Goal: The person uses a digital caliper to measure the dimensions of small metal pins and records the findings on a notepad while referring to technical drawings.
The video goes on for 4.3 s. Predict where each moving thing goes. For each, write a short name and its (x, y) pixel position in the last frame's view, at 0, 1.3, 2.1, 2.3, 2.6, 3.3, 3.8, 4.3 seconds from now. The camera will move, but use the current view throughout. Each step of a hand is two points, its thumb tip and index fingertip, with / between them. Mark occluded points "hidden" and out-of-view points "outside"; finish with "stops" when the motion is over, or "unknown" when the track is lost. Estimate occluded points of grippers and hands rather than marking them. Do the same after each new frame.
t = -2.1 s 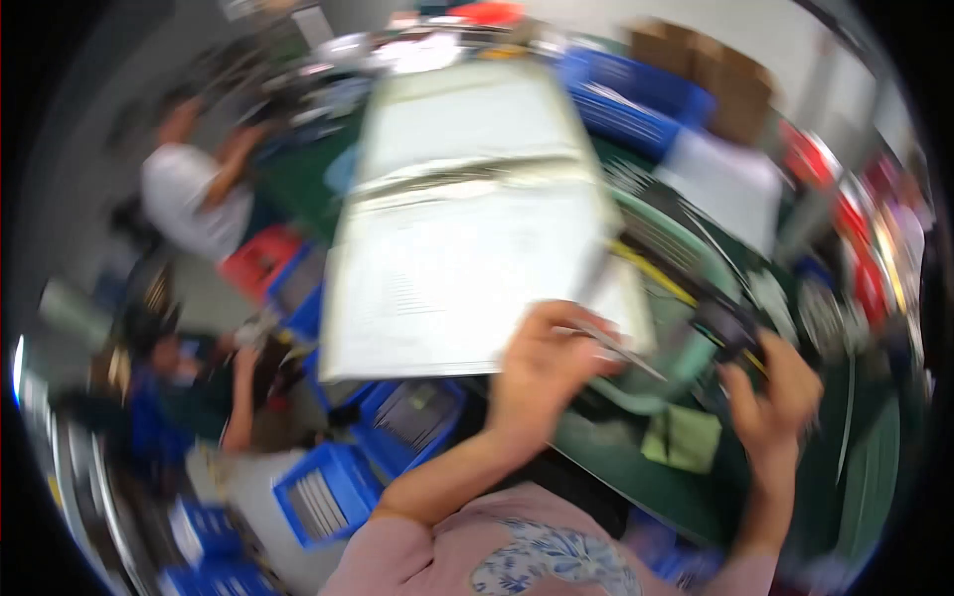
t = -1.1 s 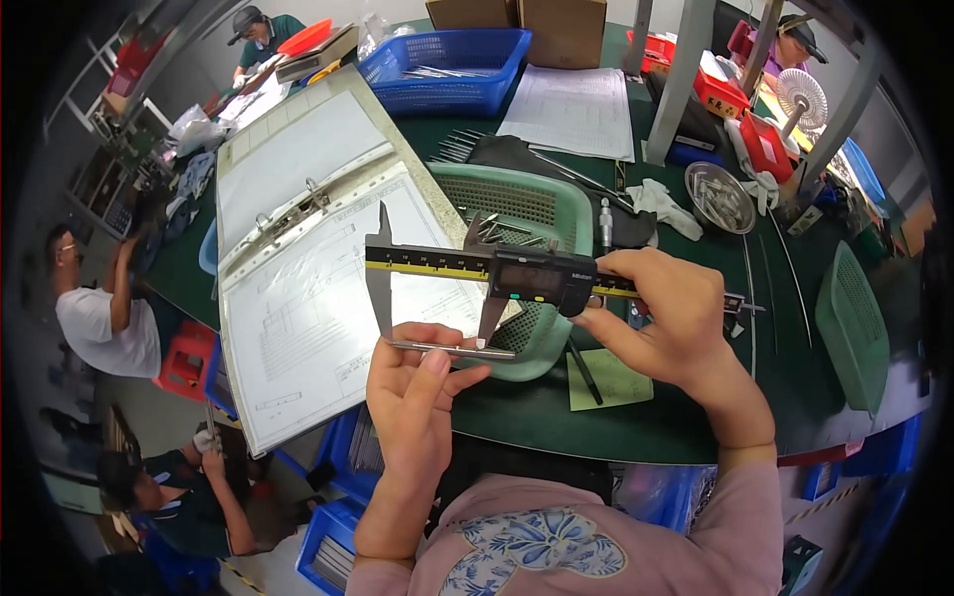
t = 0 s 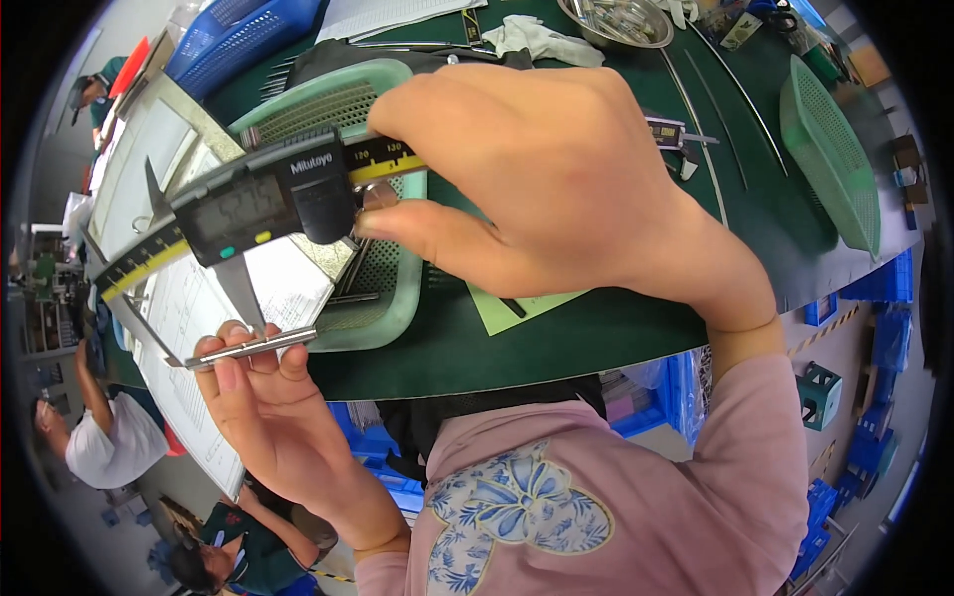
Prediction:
digital caliper: (265, 198) (530, 194) (506, 218) (506, 221) (511, 216) (513, 211) (508, 214) (523, 204)
left hand: (220, 369)/(206, 325) (299, 424)/(298, 428) (314, 373)/(299, 392) (315, 375)/(298, 394) (307, 379)/(287, 422) (325, 391)/(302, 409) (335, 367)/(310, 376) (302, 390)/(292, 402)
right hand: (384, 219)/(449, 156) (573, 216)/(558, 95) (543, 250)/(543, 171) (544, 254)/(545, 177) (545, 249)/(549, 174) (553, 244)/(548, 170) (549, 248)/(547, 176) (558, 238)/(555, 164)

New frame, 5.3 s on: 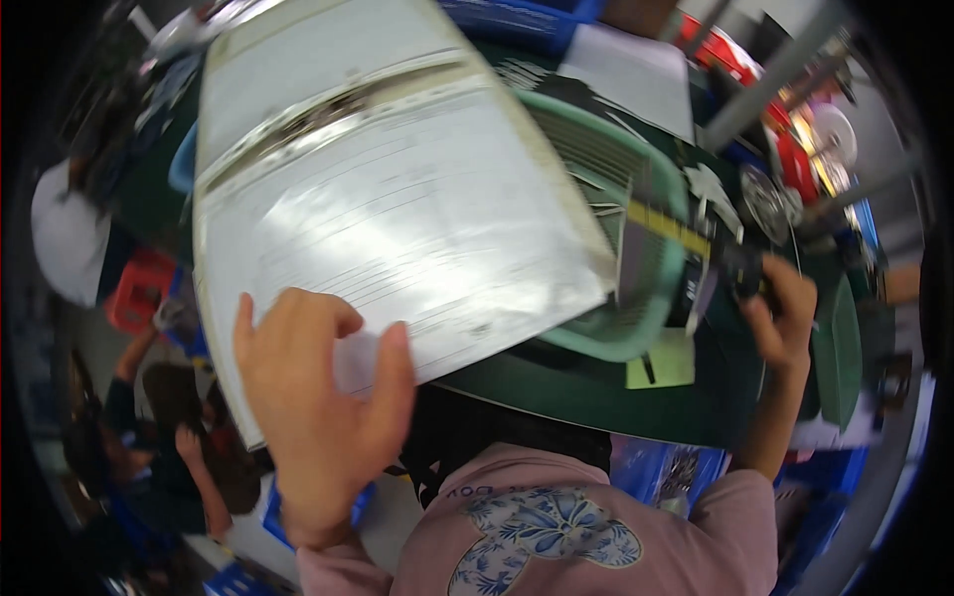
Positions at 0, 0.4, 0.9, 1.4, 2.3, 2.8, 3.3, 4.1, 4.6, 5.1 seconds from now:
digital caliper: (730, 261) (826, 170) (833, 167) (742, 210) (743, 253) (692, 240) (677, 244) (666, 245) stops
metal pin: hidden hidden hidden (596, 266) (586, 296) (583, 293) (569, 296) (564, 305) (559, 307) (557, 313)
left hand: (408, 330)/(366, 336) (596, 206)/(596, 198) (602, 194)/(596, 182) (568, 260)/(563, 226) (564, 295)/(535, 237) (559, 292)/(538, 239) (536, 293)/(522, 241) (532, 303)/(509, 249) (526, 308)/(505, 253) (521, 315)/(503, 258)
right hand: (745, 302)/(752, 261) (822, 217)/(828, 193) (829, 215)/(839, 193) (744, 261)/(762, 220) (730, 300)/(781, 214) (708, 292)/(720, 237) (694, 297)/(711, 254) (689, 298)/(709, 260) (693, 296)/(705, 252) (684, 299)/(707, 261)

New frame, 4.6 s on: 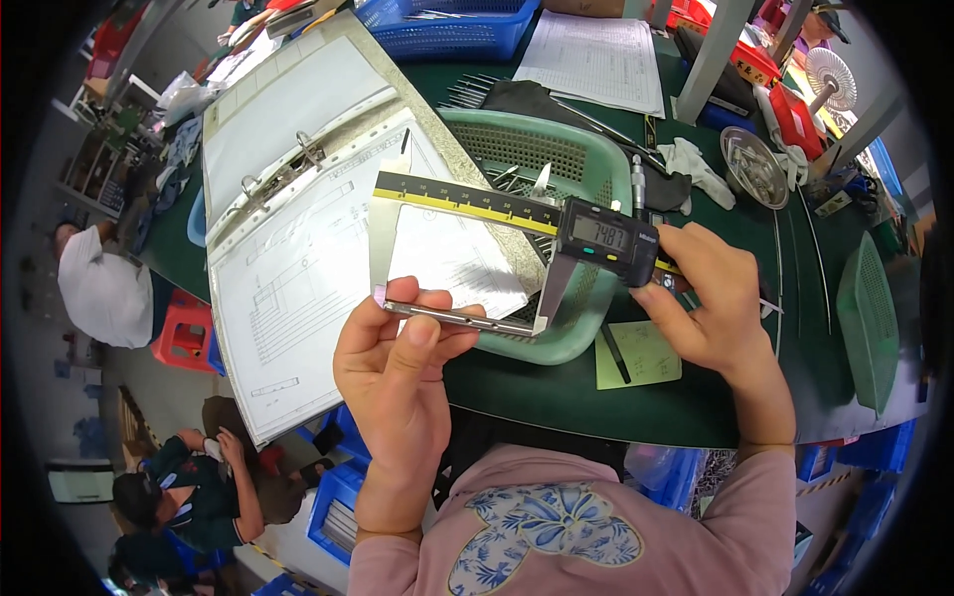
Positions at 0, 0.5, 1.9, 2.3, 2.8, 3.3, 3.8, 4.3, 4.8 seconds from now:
digital caliper: (602, 238) (615, 236) (599, 241) (596, 255) (587, 258) (600, 257) stops
metal pin: (458, 319) (457, 324) (490, 313) (469, 329) (458, 338) (453, 341) (467, 341) (483, 329) (484, 327)
left hand: (417, 323)/(404, 276) (414, 330)/(400, 281) (460, 314)/(451, 268) (434, 336)/(421, 287) (414, 342)/(401, 295) (408, 345)/(394, 299) (425, 344)/(409, 302) (455, 331)/(446, 292) (454, 329)/(445, 291)
right hand: (645, 287)/(650, 236) (631, 292)/(654, 246) (678, 266)/(667, 217) (671, 287)/(651, 214) (638, 293)/(644, 235) (632, 300)/(654, 253) (639, 298)/(658, 251) (664, 277)/(664, 232) (664, 278)/(665, 231)

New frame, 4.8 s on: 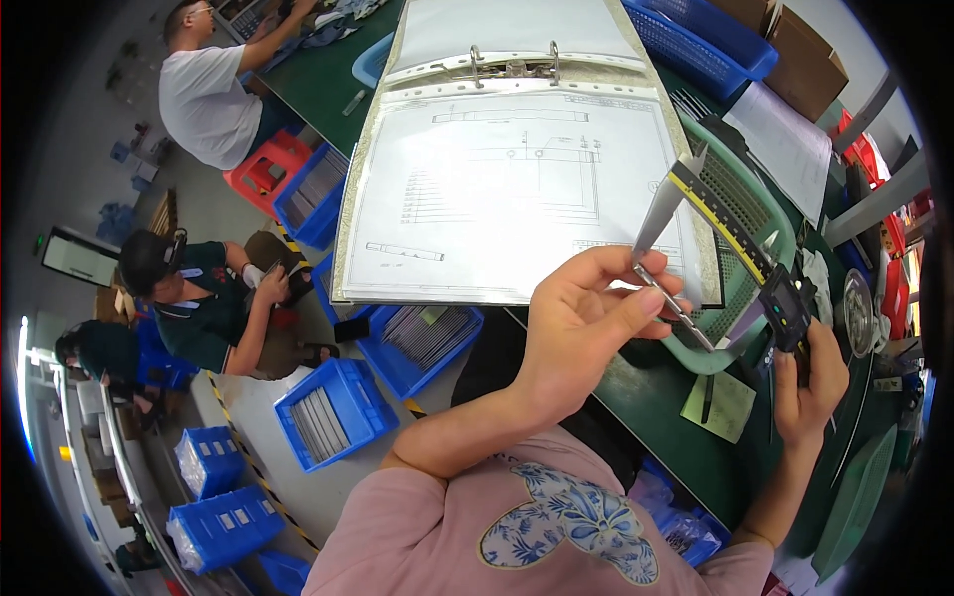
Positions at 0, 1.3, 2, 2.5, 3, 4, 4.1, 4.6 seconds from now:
digital caliper: (781, 302) (861, 205) (801, 188) (820, 293) stops
metal pin: (674, 307) (659, 322) (666, 421) (665, 472) (683, 460) stops
black pen: (708, 398) (708, 398) (708, 398) (718, 393) (746, 434) (744, 440) stops
left hand: (652, 294)/(653, 258) (639, 310)/(637, 279) (649, 468)/(676, 465) (662, 473)/(681, 470) (677, 464)/(694, 461) stops
right hand: (783, 352)/(802, 316) (849, 246)/(853, 280) (805, 226)/(808, 221) (729, 393)/(736, 391) (699, 402)/(720, 402) (704, 407)/(724, 416) stops

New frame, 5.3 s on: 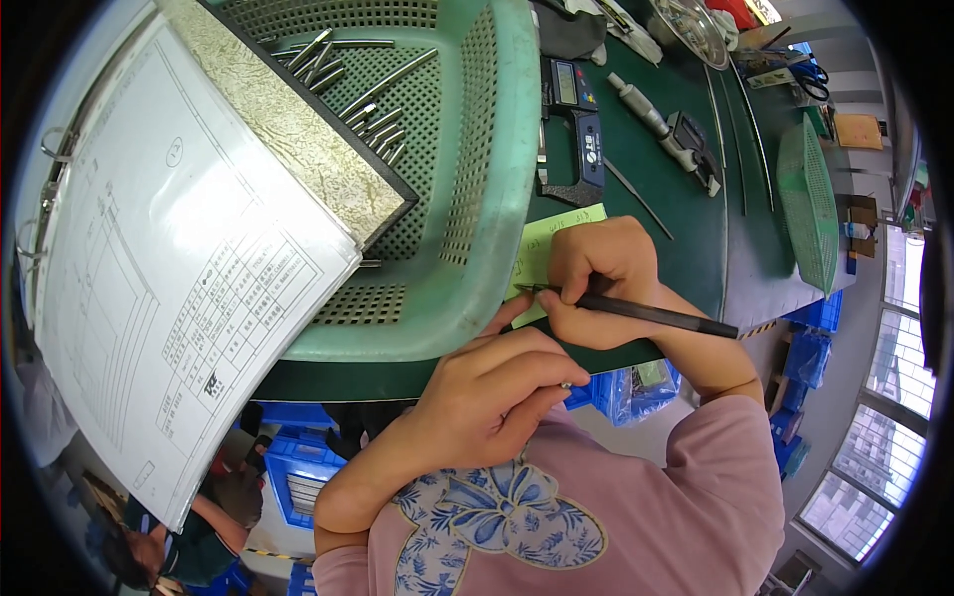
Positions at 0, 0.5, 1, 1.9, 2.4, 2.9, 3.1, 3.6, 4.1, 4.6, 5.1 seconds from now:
black pen: (632, 310) (641, 310) (639, 310) (635, 307) (635, 307) (652, 294) (644, 283) (656, 263) (640, 267) (637, 274) (654, 294)
left hand: (561, 391)/(575, 380) (558, 391)/(574, 378) (560, 390)/(574, 379) (562, 396)/(574, 383) (562, 395)/(576, 382) (585, 375)/(587, 364) (593, 367)/(595, 357) (596, 362)/(598, 351) (595, 363)/(597, 351) (591, 360)/(596, 350) (565, 390)/(577, 381)
right hand: (551, 291)/(590, 290) (557, 290)/(594, 291) (554, 291)/(591, 291) (551, 296)/(589, 294) (549, 298)/(585, 296) (575, 262)/(616, 254) (579, 257)/(615, 244) (609, 205)/(608, 217) (577, 232)/(609, 223) (573, 240)/(610, 233) (568, 259)/(609, 258)

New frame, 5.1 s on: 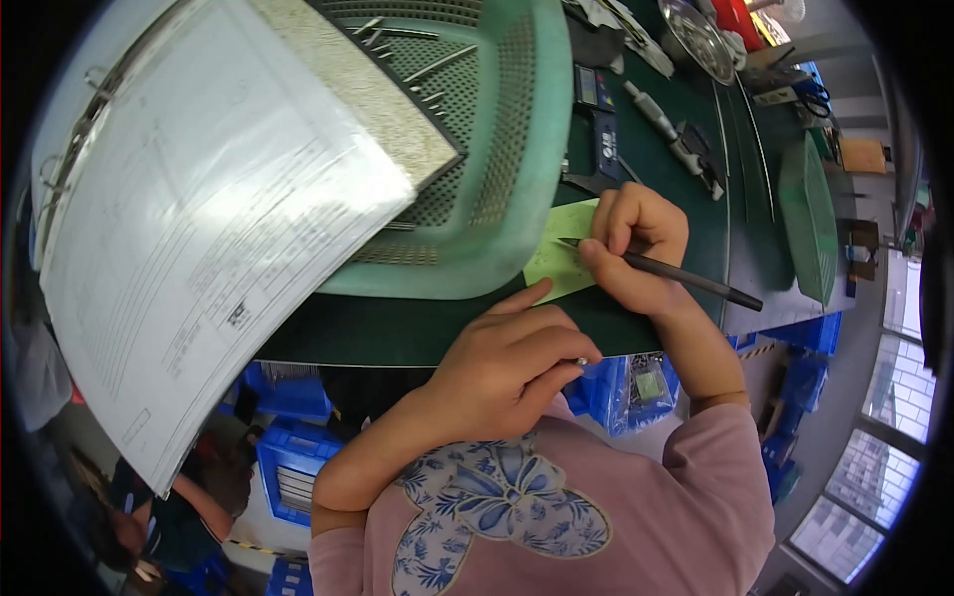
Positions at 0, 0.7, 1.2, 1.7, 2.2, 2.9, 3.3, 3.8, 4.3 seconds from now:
black pen: (663, 270) (656, 286) (657, 287) (652, 302) (657, 302) (660, 305) stops
right hand: (583, 245)/(621, 244) (568, 266)/(607, 268) (572, 260)/(611, 264) (569, 282)/(607, 285) (574, 280)/(614, 282) (578, 284)/(616, 288) unknown

